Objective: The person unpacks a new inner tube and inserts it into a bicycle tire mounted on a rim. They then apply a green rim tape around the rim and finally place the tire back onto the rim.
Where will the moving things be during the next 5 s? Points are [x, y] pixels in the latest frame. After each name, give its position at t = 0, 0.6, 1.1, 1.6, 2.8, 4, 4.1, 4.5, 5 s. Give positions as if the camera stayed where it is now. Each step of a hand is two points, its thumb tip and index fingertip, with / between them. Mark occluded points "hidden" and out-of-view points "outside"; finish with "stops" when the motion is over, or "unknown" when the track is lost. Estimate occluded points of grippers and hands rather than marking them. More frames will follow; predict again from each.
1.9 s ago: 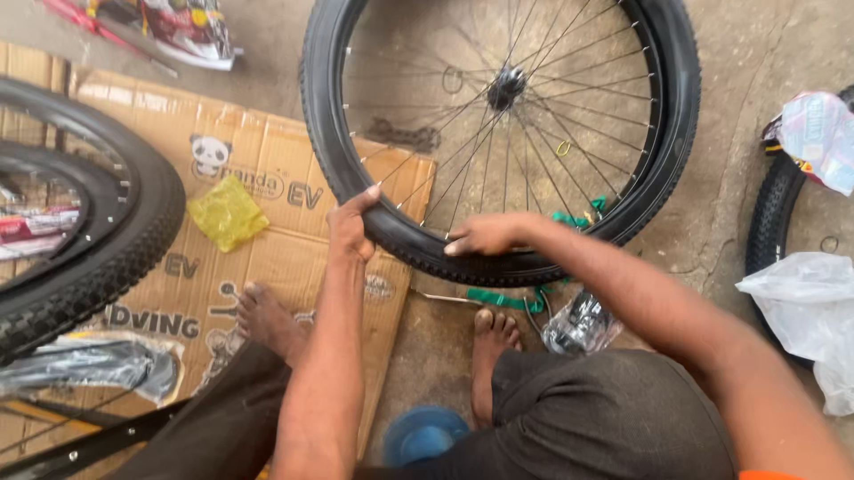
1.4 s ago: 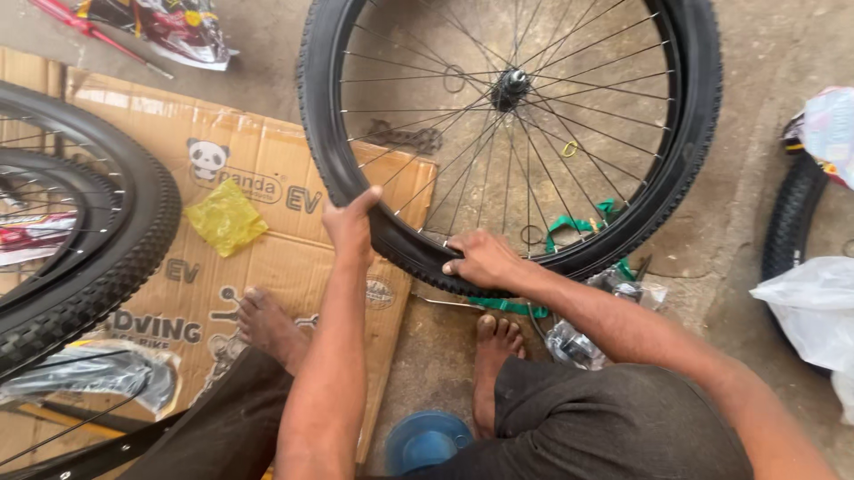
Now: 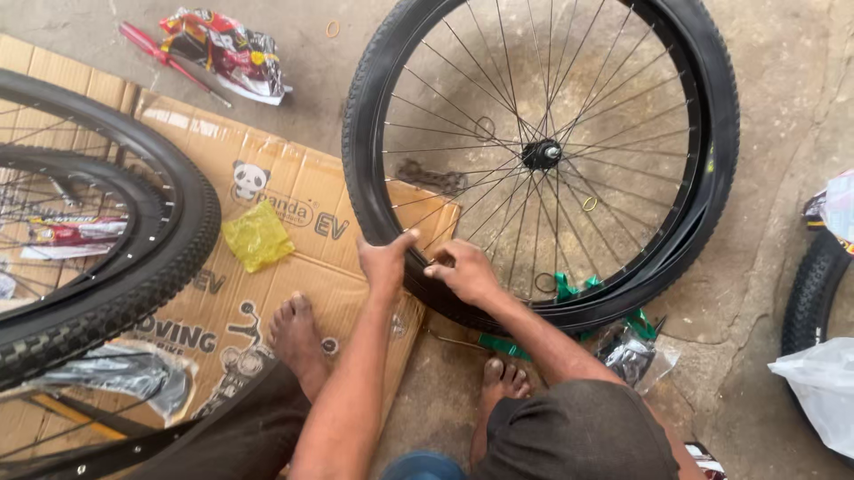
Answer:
left hand: [412, 233]/[383, 230] [389, 203]/[377, 191] [412, 243]/[393, 238] [398, 228]/[395, 221] [397, 229]/[397, 222] [428, 265]/[401, 256] [422, 257]/[399, 248] [408, 244]/[402, 238] [395, 235]/[400, 235]
right hand: [431, 274]/[437, 259] [398, 247]/[403, 231] [425, 269]/[418, 254] [409, 260]/[413, 249] [402, 257]/[403, 251] [448, 301]/[439, 281] [444, 300]/[432, 281] [419, 256]/[422, 234] [415, 264]/[417, 270]

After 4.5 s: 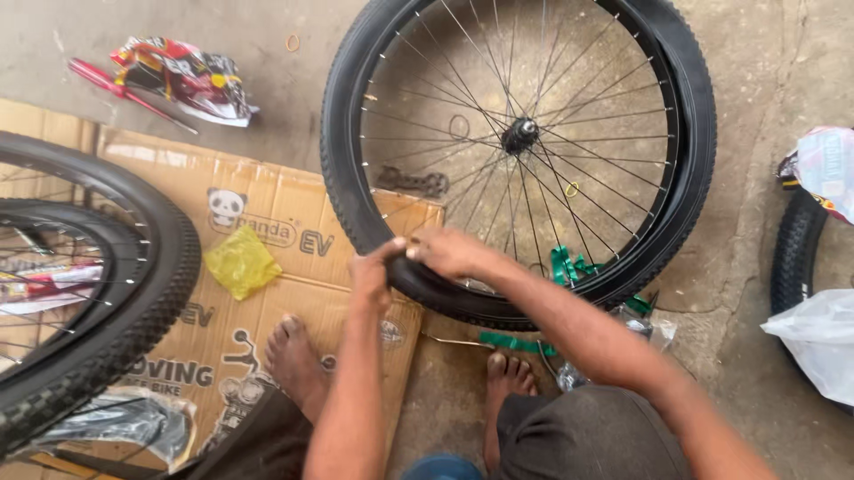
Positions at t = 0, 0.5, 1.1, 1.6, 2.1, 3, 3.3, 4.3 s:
spoked bicycle wheel with black knobby tire: [519, 136] [523, 136] [536, 137] [542, 135] [537, 133] [535, 130] [536, 135] [541, 136]
left hand: [399, 241]/[392, 235] [384, 233]/[389, 233] [393, 207]/[379, 199] [407, 222]/[392, 214] [410, 229]/[398, 226] [385, 201]/[368, 193] [428, 245]/[407, 241] [389, 206]/[386, 200]
right hand: [411, 251]/[411, 229] [408, 260]/[411, 266] [428, 278]/[441, 270] [411, 240]/[412, 224] [467, 281]/[454, 269] [417, 260]/[415, 248] [476, 285]/[461, 273] [426, 246]/[424, 260]

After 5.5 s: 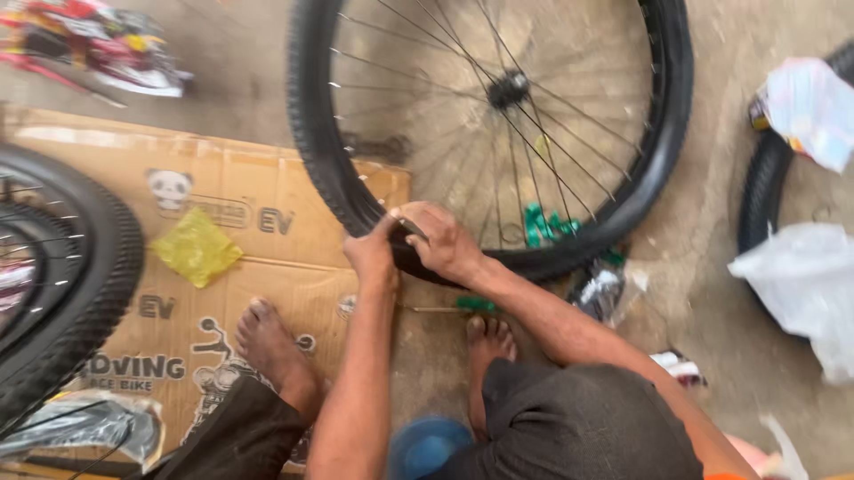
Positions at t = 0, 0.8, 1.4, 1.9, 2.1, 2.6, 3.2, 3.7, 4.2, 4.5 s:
spoked bicycle wheel with black knobby tire: [506, 91] [509, 100] [511, 90] [511, 89] [513, 97] [515, 98] [517, 100] [513, 97] [515, 85] outside
left hand: [396, 211]/[379, 210] [376, 188]/[334, 184] [369, 190]/[357, 180] [379, 184]/[344, 183] [396, 204]/[368, 203] [387, 197]/[365, 194] [382, 192]/[363, 188] [370, 174]/[348, 169] [378, 175]/[340, 173] [326, 1]/outside
right hand: [413, 241]/[406, 219] [403, 225]/[401, 219] [381, 215]/[392, 226] [395, 217]/[383, 191] [433, 245]/[425, 222] [417, 241]/[405, 222] [441, 255]/[436, 243] [480, 256]/[471, 247] [493, 165]/[488, 168] [508, 106]/[495, 114]

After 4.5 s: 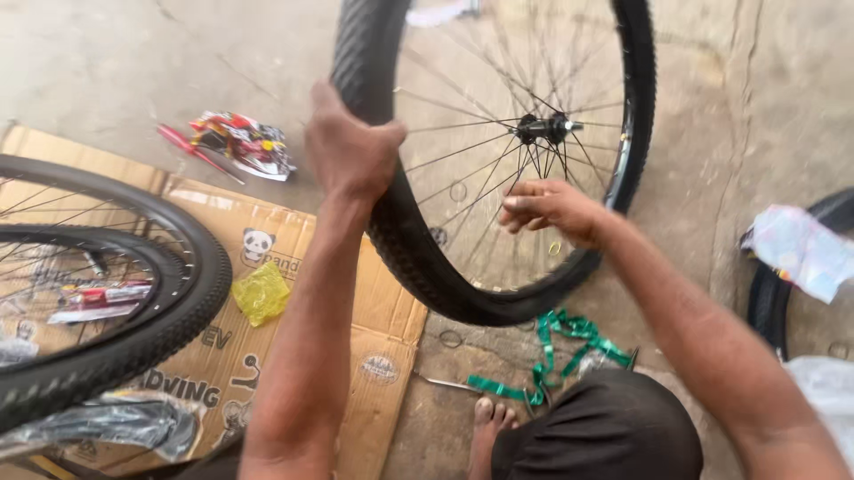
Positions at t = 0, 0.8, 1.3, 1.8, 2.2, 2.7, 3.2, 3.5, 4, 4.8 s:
spoked bicycle wheel with black knobby tire: [534, 129] [676, 345] [649, 302] [626, 272] [637, 265] [636, 267] [638, 270] [638, 271] [646, 277] [684, 312]
metal tire lever: [448, 384] [426, 355] [411, 336] [439, 265] [511, 261] [440, 310] [426, 257] [408, 267] [417, 282] [428, 301]
left hand: [391, 123]/[345, 96] [456, 287]/[399, 231] [435, 240]/[391, 189] [411, 254]/[354, 203] [424, 249]/[369, 193] [423, 233]/[378, 176] [427, 239]/[381, 180] [423, 257]/[376, 196] [427, 283]/[405, 224] [469, 295]/[454, 235]
right hand: [507, 199]/[500, 206] [439, 407]/[441, 398] [439, 372]/[432, 367] [461, 307]/[448, 286] [545, 264]/[536, 245] [435, 318]/[422, 299] [428, 282]/[422, 290] [412, 299]/[399, 302] [403, 308]/[385, 316] [416, 329]/[417, 339]

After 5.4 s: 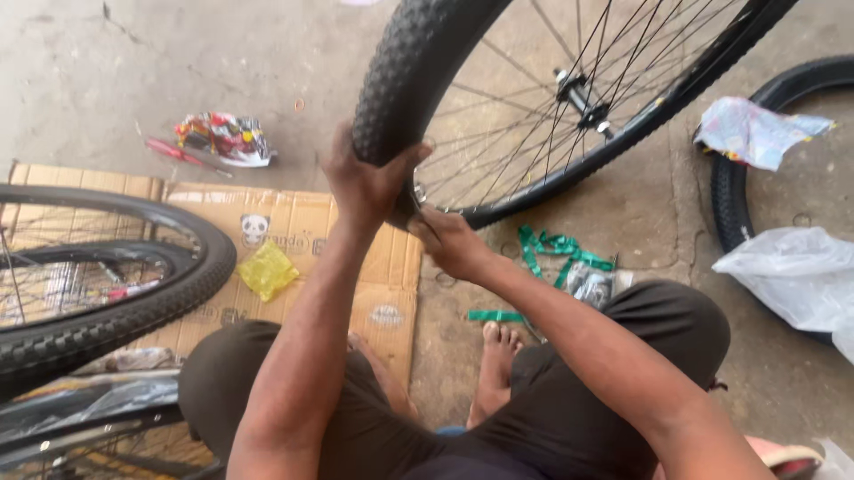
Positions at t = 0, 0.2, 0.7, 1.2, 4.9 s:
spoked bicycle wheel with black knobby tire: [582, 100] [588, 101] [603, 113] [618, 132] [332, 129]
metal tire lever: [424, 219] [441, 222] [454, 215] [444, 211] [424, 275]
left hand: [425, 145]/[376, 123] [432, 146]/[385, 123] [450, 152]/[406, 121] [461, 151]/[419, 122] [144, 21]/[161, 53]
right hand: [417, 221]/[421, 224] [442, 230]/[444, 227] [468, 222]/[463, 218] [449, 222]/[453, 223] outside

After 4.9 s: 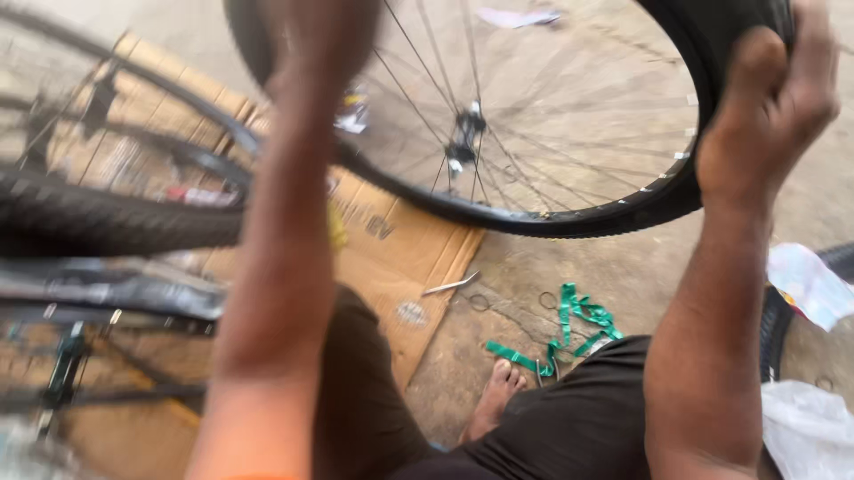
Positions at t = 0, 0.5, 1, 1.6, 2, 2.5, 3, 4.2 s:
spoked bicycle wheel with black knobby tire: [467, 131] [231, 63] [69, 77] outside stops
bare black spoked wheel rim: [64, 367] [64, 367] [64, 367] [64, 367] [49, 367] [65, 408] [127, 454] [241, 420]
right hand: [731, 60]/[764, 29] [394, 153]/[441, 82] [207, 65]/[228, 41] [151, 263]/[135, 229] [46, 331]/[19, 266] [91, 393]/[89, 366] [157, 251]/[126, 203] [629, 105]/[626, 102]

